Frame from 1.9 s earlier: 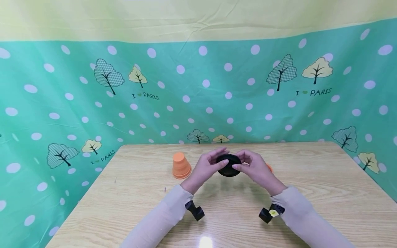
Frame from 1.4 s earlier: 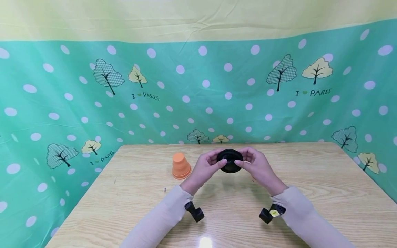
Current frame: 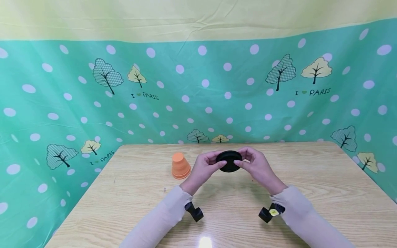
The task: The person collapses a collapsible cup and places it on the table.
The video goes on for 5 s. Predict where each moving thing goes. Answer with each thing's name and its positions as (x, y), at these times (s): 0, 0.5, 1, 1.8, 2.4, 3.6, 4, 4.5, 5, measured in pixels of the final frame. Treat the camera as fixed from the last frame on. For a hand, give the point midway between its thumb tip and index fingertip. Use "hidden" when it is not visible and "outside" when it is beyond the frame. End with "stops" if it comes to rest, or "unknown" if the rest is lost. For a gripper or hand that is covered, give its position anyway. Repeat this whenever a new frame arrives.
black collapsible cup: (229, 161) (228, 164) (230, 164) (220, 161) (219, 166) (220, 171) (220, 170) (221, 171) (225, 175)
left hand: (225, 159) (223, 156) (223, 156) (220, 157) (204, 149) (178, 150) (178, 151) (177, 156) (186, 156)
right hand: (233, 159) (229, 164) (230, 164) (224, 159) (221, 164) (221, 173) (223, 171) stops

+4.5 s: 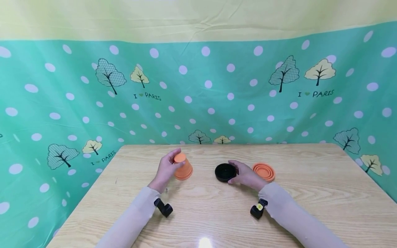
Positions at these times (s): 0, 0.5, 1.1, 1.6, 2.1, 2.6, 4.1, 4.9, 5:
orange collapsible cup: (182, 167) (191, 167) (213, 168) (226, 172) (225, 169) (223, 171) (227, 176) (230, 168) (232, 166)
left hand: (179, 157) (188, 157) (209, 162) (222, 167) (224, 168) (219, 161) (222, 166) (219, 158) (219, 157)
right hand: (226, 172) (226, 169) (226, 167) (228, 165) (230, 163) (228, 165) (226, 167) (232, 160) (233, 158)

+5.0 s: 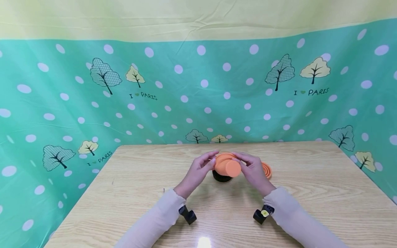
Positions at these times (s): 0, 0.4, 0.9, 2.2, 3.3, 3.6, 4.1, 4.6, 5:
orange collapsible cup: (228, 165) (227, 165) (223, 166) (225, 170) (222, 177) (222, 170) (222, 170) (223, 176) (222, 176)
left hand: (216, 157) (217, 158) (215, 157) (217, 159) (219, 163) (217, 159) (218, 162) (221, 165) (221, 165)
right hand: (230, 157) (231, 157) (228, 158) (227, 161) (221, 169) (225, 163) (226, 163) (222, 168) (221, 170)

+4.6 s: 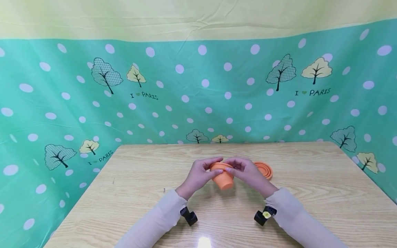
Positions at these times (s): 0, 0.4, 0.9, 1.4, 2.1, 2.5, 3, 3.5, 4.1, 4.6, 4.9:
right hand: (222, 168) (222, 170) (228, 162) (227, 163) (222, 171) (227, 165) (228, 163) (228, 163) (228, 161) (222, 168) (223, 167)

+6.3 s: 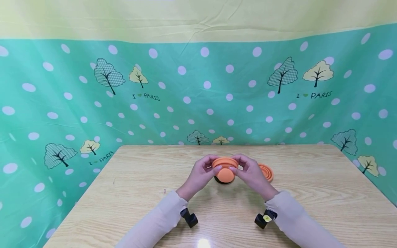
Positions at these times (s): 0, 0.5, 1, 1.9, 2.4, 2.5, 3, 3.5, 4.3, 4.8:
orange collapsible cup: (225, 169) (224, 170) (223, 173) (224, 168) (222, 170) (223, 171) (224, 180) (225, 171) (223, 172) (224, 176)
left hand: (220, 164) (219, 164) (220, 165) (218, 163) (218, 164) (220, 165) (225, 172) (221, 164) (219, 167) (225, 171)
right hand: (227, 165) (225, 165) (222, 174) (224, 169) (223, 171) (223, 172) (220, 180) (224, 169) (223, 170) (222, 175)

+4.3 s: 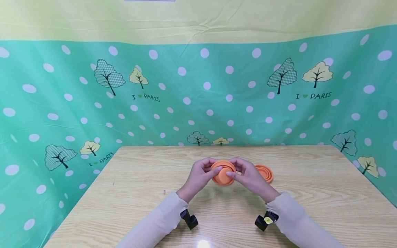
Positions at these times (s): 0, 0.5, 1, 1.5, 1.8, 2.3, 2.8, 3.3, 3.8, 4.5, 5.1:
left hand: (219, 167) (225, 172) (225, 171) (221, 167) (221, 168) (226, 173) (225, 168) (223, 166) (221, 167) (222, 167) (222, 160)

